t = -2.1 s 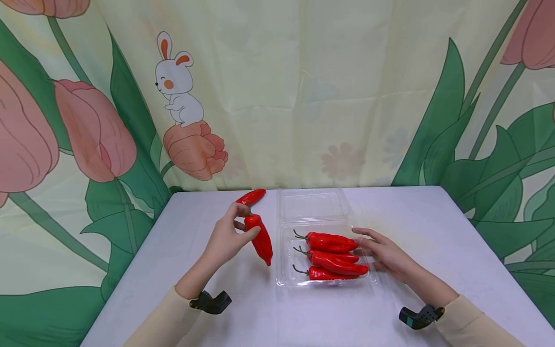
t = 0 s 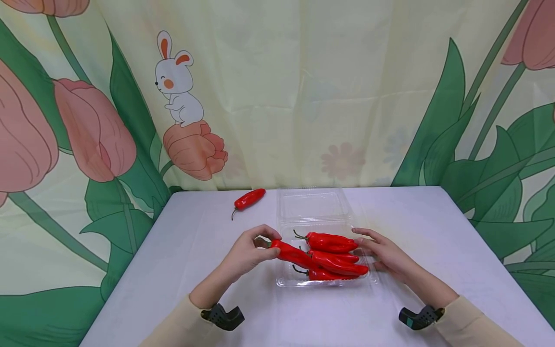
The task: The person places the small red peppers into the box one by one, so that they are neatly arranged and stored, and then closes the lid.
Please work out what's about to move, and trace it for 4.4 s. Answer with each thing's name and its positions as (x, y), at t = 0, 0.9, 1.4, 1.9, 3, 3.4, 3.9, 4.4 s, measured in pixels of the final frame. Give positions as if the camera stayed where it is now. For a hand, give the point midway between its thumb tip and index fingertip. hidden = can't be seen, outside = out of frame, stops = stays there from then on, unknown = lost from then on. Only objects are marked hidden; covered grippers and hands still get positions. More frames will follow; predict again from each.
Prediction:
red pepper: (294, 255) (309, 267) (326, 271) (334, 271) stops
left hand: (283, 246) (296, 258) (307, 266) (317, 264) (299, 245) (288, 236) (278, 228) (267, 221)

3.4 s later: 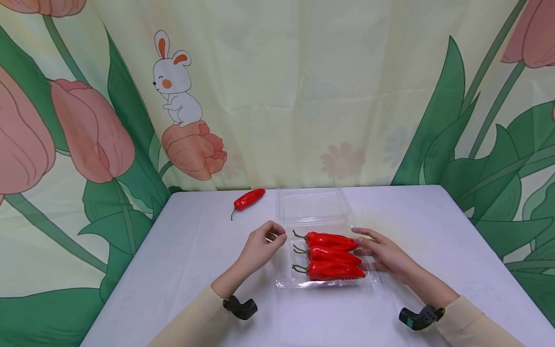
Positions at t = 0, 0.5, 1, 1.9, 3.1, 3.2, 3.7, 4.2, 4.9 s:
left hand: (288, 236) (278, 228) (266, 221) (246, 211) (245, 205) (246, 206) (245, 207) (247, 210) (246, 211)

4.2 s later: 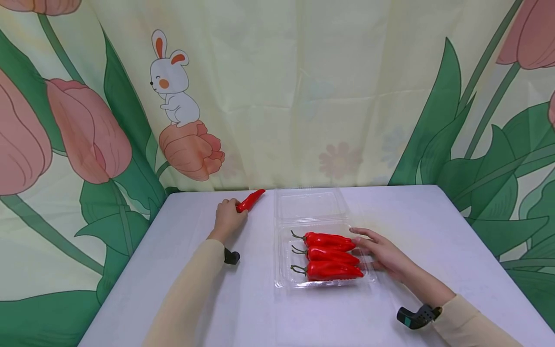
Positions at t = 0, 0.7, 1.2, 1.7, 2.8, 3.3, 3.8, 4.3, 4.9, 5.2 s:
red pepper: (250, 200) (252, 204) (254, 209) (254, 213) (260, 212) (271, 217) (281, 222) (289, 223) (301, 224) (310, 225)
left hand: (245, 210) (244, 212) (244, 210) (243, 214) (247, 211) (257, 214) (267, 216) (276, 217) (289, 218) (298, 221)

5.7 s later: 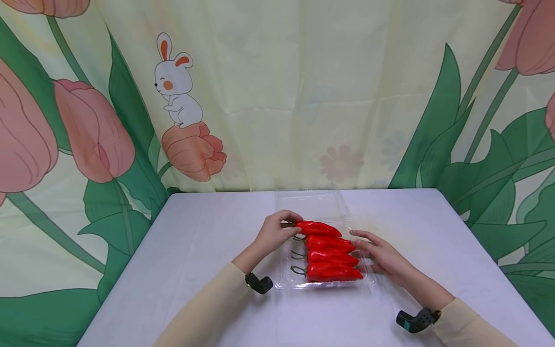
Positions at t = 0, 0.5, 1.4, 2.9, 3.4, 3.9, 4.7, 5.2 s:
clear plastic hinged box: (319, 245) (319, 245) (319, 245) (319, 245) (318, 241) (318, 236) (318, 224) (319, 223)
left hand: (304, 225) (313, 231) (307, 226) (274, 215) (277, 217) (274, 210) (275, 202) (274, 204)
right hand: (356, 238) (356, 238) (356, 239) (355, 220) (353, 211) (354, 207) (362, 194) (362, 195)

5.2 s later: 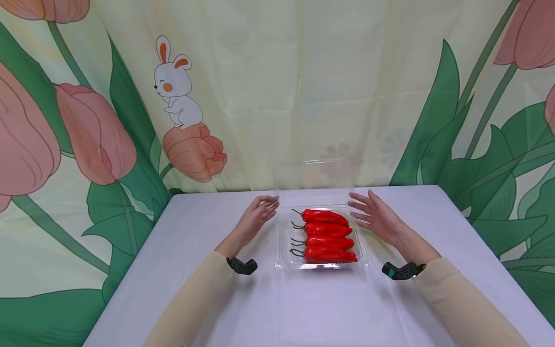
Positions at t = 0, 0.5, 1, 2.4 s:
clear plastic hinged box: (319, 222) (321, 232) (322, 239) hidden
left hand: (274, 203) (275, 211) (280, 223) unknown
right hand: (362, 193) (360, 203) (360, 217) unknown

